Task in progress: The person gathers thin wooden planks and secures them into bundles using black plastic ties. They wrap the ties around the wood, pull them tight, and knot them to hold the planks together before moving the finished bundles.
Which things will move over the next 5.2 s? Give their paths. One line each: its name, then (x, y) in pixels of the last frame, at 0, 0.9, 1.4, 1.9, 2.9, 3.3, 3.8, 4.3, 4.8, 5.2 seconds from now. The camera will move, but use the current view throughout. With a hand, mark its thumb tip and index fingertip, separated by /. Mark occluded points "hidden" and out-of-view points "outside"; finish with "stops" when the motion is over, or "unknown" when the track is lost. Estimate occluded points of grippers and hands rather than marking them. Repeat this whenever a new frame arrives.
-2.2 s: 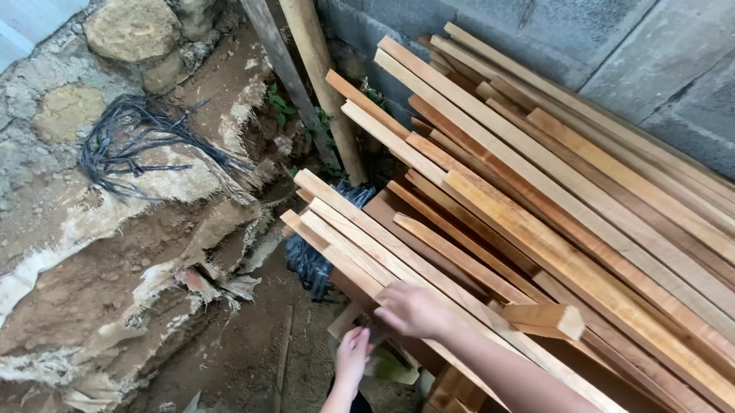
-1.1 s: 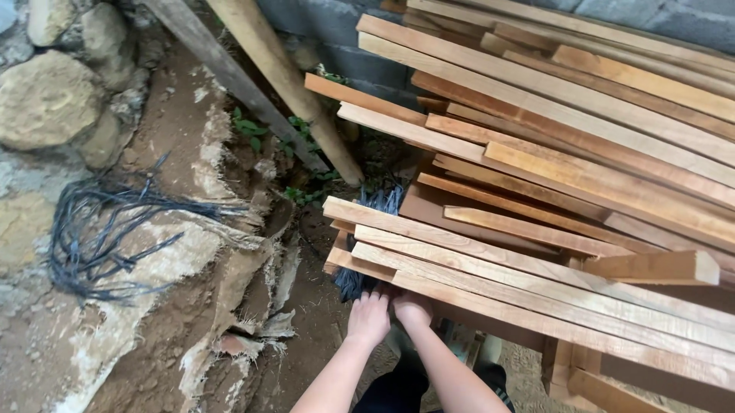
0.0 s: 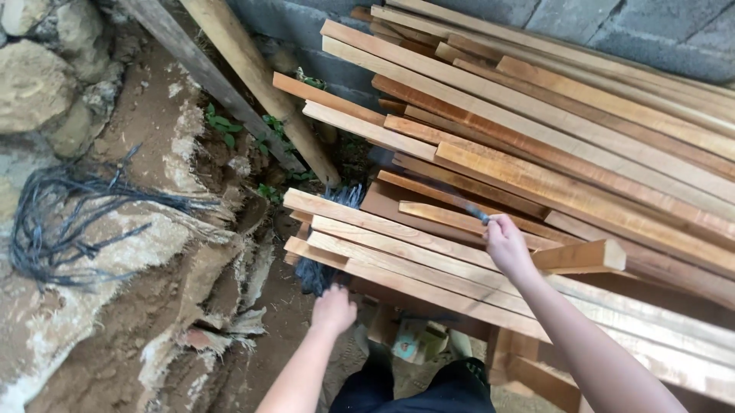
bundle of pale wooden planks: (488, 287) (457, 296) (445, 293) (433, 295) (439, 296) (441, 301) (457, 299) stops
black plastic tie: (480, 216) (482, 304) (481, 307) (472, 302) (486, 305) (479, 307) (481, 315) (482, 279) (491, 254) (448, 279)
left hand: (352, 304)/(344, 289) (421, 304)/(413, 306) (420, 307)/(410, 315) (408, 315)/(416, 301) (414, 307)/(431, 299) (438, 340)/(450, 330) (456, 360)/(461, 349) (479, 365)/(481, 352) (512, 318)/(509, 313) (503, 260)/(492, 264)
right hand: (490, 221)/(485, 226) (437, 256)/(449, 267) (435, 258)/(447, 267) (454, 262)/(445, 266) (450, 257)/(460, 260) (457, 259)/(472, 276) (497, 302)/(495, 293) (498, 271)/(491, 265) (493, 267)/(486, 269) (498, 277)/(490, 270)

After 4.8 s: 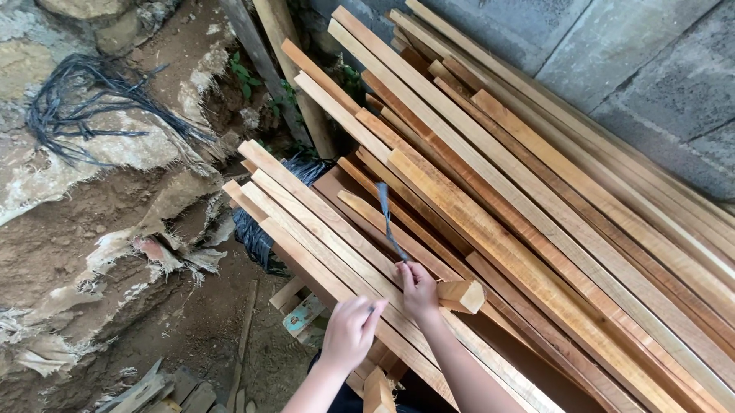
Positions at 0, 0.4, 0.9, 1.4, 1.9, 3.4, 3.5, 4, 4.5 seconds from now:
black plastic tie: (399, 252) (352, 261) (351, 254) (368, 247) (385, 286) (383, 288) (383, 289) (386, 289) (379, 298)
left hand: (381, 310)/(386, 308) (407, 261)/(399, 263) (414, 274)/(404, 285) (421, 268)/(411, 277) (427, 234)/(417, 240) (400, 266)/(395, 265) (399, 266)/(395, 266) (397, 268)/(395, 274) (404, 263)/(393, 273)
right hand: (402, 267)/(396, 268) (400, 277)/(396, 269) (404, 272)/(405, 268) (393, 270)/(398, 259) (405, 261)/(403, 247) (404, 275)/(400, 270) (398, 277)/(401, 269) (402, 276)/(401, 275) (409, 259)/(408, 255)

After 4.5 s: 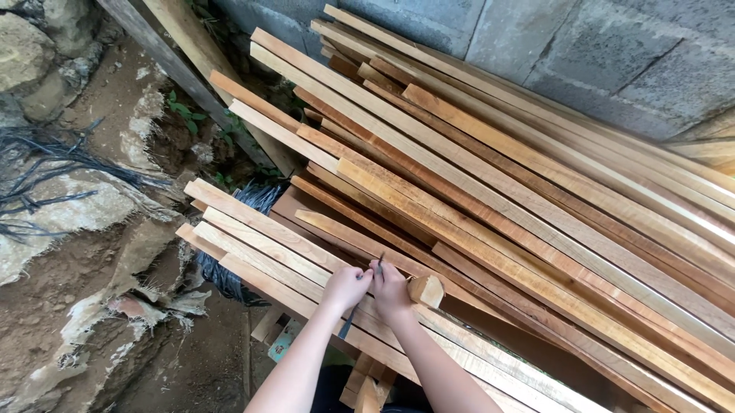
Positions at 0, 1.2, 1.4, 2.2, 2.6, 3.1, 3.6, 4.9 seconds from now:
black plastic tie: (353, 312) (372, 262) (372, 258) (365, 279) (358, 290) (363, 284) (361, 290) (371, 263)
left hand: (371, 272)/(364, 283) (373, 265)/(369, 281) (366, 278)/(361, 298) (360, 291)/(354, 311) (351, 280)/(358, 292) (360, 286)/(357, 303) (358, 294)/(358, 314) (356, 276)/(368, 278)
right hand: (374, 267)/(373, 262) (368, 267)/(375, 274) (369, 262)/(375, 270) (363, 271)/(365, 283) (367, 261)/(361, 269) (364, 269)/(362, 275) (362, 268)/(362, 281) (366, 271)/(364, 283)

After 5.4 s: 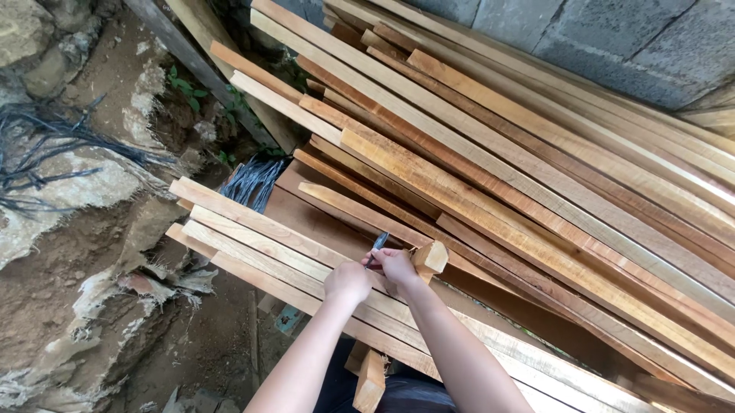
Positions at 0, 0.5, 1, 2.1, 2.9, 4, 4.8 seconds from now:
black plastic tie: (376, 250) (372, 264) (371, 267) (374, 271) (366, 290) (373, 275) (376, 266)
left hand: (359, 272)/(357, 278) (369, 269)/(363, 294) (366, 272)/(365, 288) (370, 274)/(365, 293) (353, 310)/(358, 336) (334, 238)/(333, 239) (365, 261)/(364, 259)

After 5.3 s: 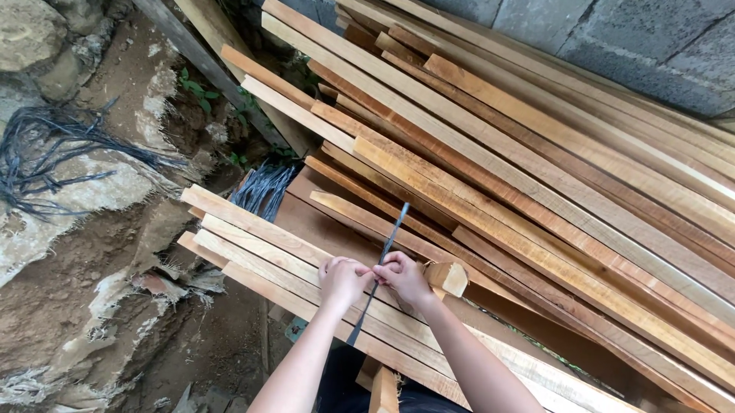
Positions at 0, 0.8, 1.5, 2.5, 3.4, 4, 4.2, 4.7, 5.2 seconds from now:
bundle of pale wooden planks: (377, 317) (377, 317) (377, 317) (377, 317) (377, 317) (364, 316) stops
black plastic tie: (376, 285) (373, 286) (372, 291) (375, 293) (383, 284) (377, 294) (379, 304) stops
left hand: (372, 276)/(366, 276) (373, 278)/(367, 278) (374, 279)/(373, 276) (376, 269)/(371, 267) (382, 283)/(375, 286) (348, 297)/(308, 284) (326, 311)/(291, 325) (308, 319)/(321, 319) (310, 316)/(327, 312)
right hand: (378, 265)/(381, 265) (380, 280)/(379, 284) (382, 287)/(390, 294) (378, 271)/(376, 270) (386, 246)/(381, 257) (364, 274)/(372, 270) (353, 285)/(379, 299) (349, 291)/(368, 295) (348, 288)/(367, 288)

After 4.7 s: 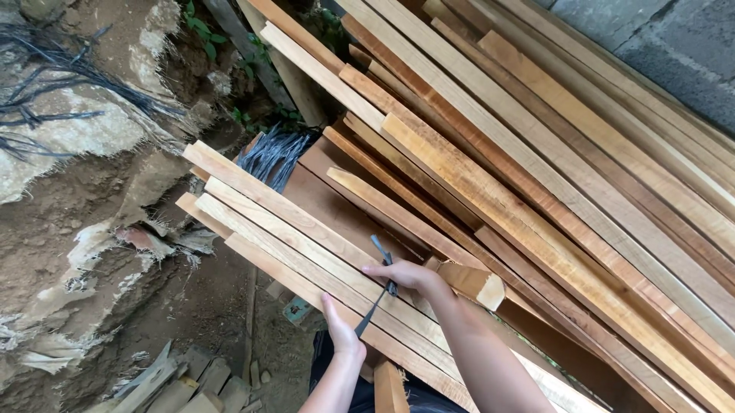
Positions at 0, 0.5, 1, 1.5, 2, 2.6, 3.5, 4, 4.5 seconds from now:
bundle of pale wooden planks: (374, 303) (372, 300) (370, 299) (369, 301) (373, 297) (374, 299) (372, 295) (378, 291) (388, 284)
left hand: (321, 298)/(330, 297) (322, 295)/(336, 291) (320, 296)/(337, 292) (321, 296)/(335, 294) (323, 290)/(329, 287) (330, 289)/(332, 304) (323, 290)/(330, 293) (333, 293)/(342, 290) (246, 258)/(248, 253)
right hand: (364, 273)/(379, 278) (364, 270)/(378, 271) (363, 271)/(380, 284) (362, 274)/(382, 275) (362, 260)/(379, 260) (362, 265)/(377, 268) (358, 258)/(381, 252) (349, 262)/(353, 251) (249, 266)/(261, 256)

